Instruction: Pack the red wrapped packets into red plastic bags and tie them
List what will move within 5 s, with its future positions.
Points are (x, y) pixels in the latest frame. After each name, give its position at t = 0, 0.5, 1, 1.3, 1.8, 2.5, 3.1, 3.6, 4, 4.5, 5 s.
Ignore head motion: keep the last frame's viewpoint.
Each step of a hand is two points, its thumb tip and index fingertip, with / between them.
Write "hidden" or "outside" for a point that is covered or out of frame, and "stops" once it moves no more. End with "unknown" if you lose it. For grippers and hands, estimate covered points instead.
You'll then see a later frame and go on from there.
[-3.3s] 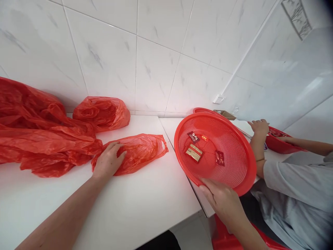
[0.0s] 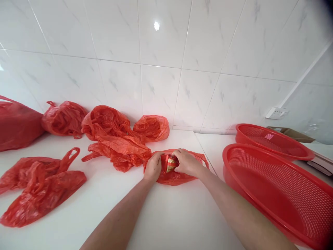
bunch of red and gold wrapped packets: (171, 163) (173, 163) (174, 160) (168, 155) (168, 156) (171, 158) (171, 157) (172, 158) (172, 158) (169, 157) (169, 156)
left hand: (160, 158)/(166, 154) (173, 170)/(171, 155) (170, 164)/(171, 159) (163, 154)/(162, 150) (163, 156)/(163, 152) (166, 162)/(168, 152) (162, 161)/(165, 150) stops
right hand: (178, 168)/(174, 161) (181, 161)/(179, 158) (191, 153)/(187, 152) (187, 157)/(182, 155) (180, 162)/(179, 166) (181, 160)/(176, 153) (187, 157)/(184, 156) (182, 162)/(180, 160) (186, 160)/(184, 159) (174, 163)/(171, 159) (176, 161)/(174, 160)

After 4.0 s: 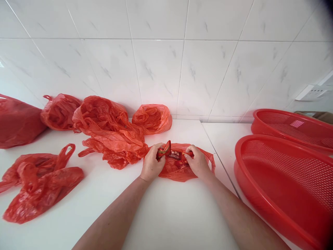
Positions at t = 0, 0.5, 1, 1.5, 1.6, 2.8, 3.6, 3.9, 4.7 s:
red plastic bag: (179, 165) (179, 165) (179, 165) (179, 165) (179, 165) (180, 163) (173, 154) stops
left hand: (162, 156)/(164, 145) (161, 157)/(164, 144) (160, 156)/(162, 144) (160, 156)/(160, 143) (161, 156)/(161, 146) (163, 154)/(165, 144) (143, 138)/(140, 135) (133, 136)/(134, 141) (132, 127)/(121, 111)
right hand: (189, 155)/(187, 155) (175, 158)/(173, 154) (177, 156)/(175, 156) (183, 156)/(177, 152) (185, 156)/(179, 153) (200, 150)/(202, 143) (203, 136)/(203, 130) (212, 125)/(215, 116) (205, 131)/(202, 131)

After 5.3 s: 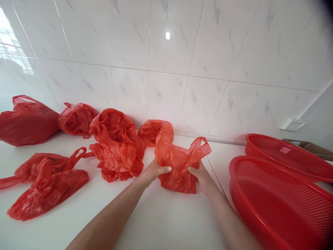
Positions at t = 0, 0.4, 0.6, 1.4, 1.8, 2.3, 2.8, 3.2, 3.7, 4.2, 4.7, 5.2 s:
red plastic bag: (178, 169) (175, 174) (174, 173) (174, 182) (174, 183) (174, 183) (175, 189) (178, 189) (175, 189) (174, 189) (176, 189) (181, 175)
left hand: (173, 169)/(173, 155) (165, 159)/(166, 159) (164, 160)/(166, 160) (164, 160)/(169, 163) (166, 161)/(164, 169) (168, 163)/(164, 169) (179, 172)/(180, 173) (182, 175)/(175, 155) (173, 162)/(175, 159) (168, 161)/(168, 156) (174, 166)/(169, 163) (162, 159)/(163, 159)
right hand: (189, 167)/(187, 155) (188, 157)/(186, 158) (188, 158)/(185, 156) (181, 164)/(182, 164) (181, 166)/(178, 170) (187, 158)/(177, 169) (175, 163)/(180, 176) (177, 163)/(177, 168) (184, 159)/(174, 167) (173, 173)/(173, 161) (178, 170)/(175, 167) (196, 162)/(198, 160)

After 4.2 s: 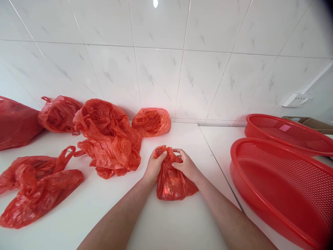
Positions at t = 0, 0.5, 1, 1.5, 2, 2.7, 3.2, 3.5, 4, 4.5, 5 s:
red plastic bag: (174, 179) (176, 179) (181, 164) (182, 161) (178, 164) (175, 164) (173, 165) (172, 167) (177, 169) (175, 168) (182, 169)
left hand: (166, 152)/(166, 147) (172, 156)/(167, 154) (159, 150)/(160, 150) (159, 151)/(159, 147) (176, 165)/(169, 145) (178, 170)/(172, 150) (173, 158)/(174, 162) (172, 158)/(172, 162) (177, 167)/(174, 149) (164, 156)/(169, 151) (183, 170)/(174, 146)
right hand: (172, 164)/(171, 151) (177, 159)/(173, 157) (196, 149)/(197, 147) (203, 148)/(205, 144) (191, 148)/(185, 147) (180, 162)/(177, 156) (177, 159)/(175, 156) (176, 161)/(174, 155) (184, 152)/(183, 153) (190, 148)/(191, 150) (180, 155)/(179, 150)

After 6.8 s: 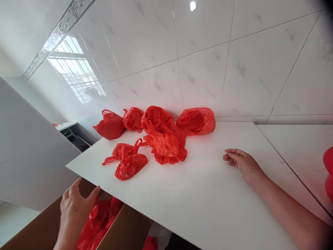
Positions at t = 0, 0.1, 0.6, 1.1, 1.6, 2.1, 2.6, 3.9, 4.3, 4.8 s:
red plastic bag: hidden hidden (167, 136) (199, 143) (220, 161) (220, 153) (227, 151) (227, 156) (214, 145) (229, 160)
left hand: (100, 183)/(83, 176) (119, 174)/(104, 164) (158, 140)/(157, 137) (199, 164)/(200, 164) (193, 180)/(196, 180) (193, 160)/(192, 160) unknown
right hand: (229, 154)/(226, 152) (228, 155)/(225, 152) (224, 160)/(220, 158) (227, 151)/(216, 156) (242, 153)/(243, 148) (240, 153)/(241, 148) (230, 160)/(224, 153) (231, 158)/(234, 161) (251, 149)/(254, 149) (251, 148)/(250, 150)

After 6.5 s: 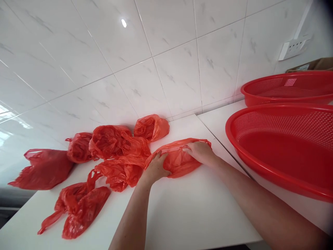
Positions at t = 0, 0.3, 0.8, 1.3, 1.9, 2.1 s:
red plastic bag: (178, 157) (178, 157) (179, 160) (179, 159) (178, 162) (178, 164)
left hand: (169, 174)/(168, 154) (172, 175)/(172, 154) (175, 165)/(179, 158) (176, 166)/(176, 154) (182, 174)/(187, 173) (178, 169)/(177, 157)
right hand: (184, 149)/(188, 151) (176, 159)/(175, 149) (180, 157)/(185, 149) (184, 156)/(185, 154) (182, 157)/(185, 151) (183, 157)/(182, 152)

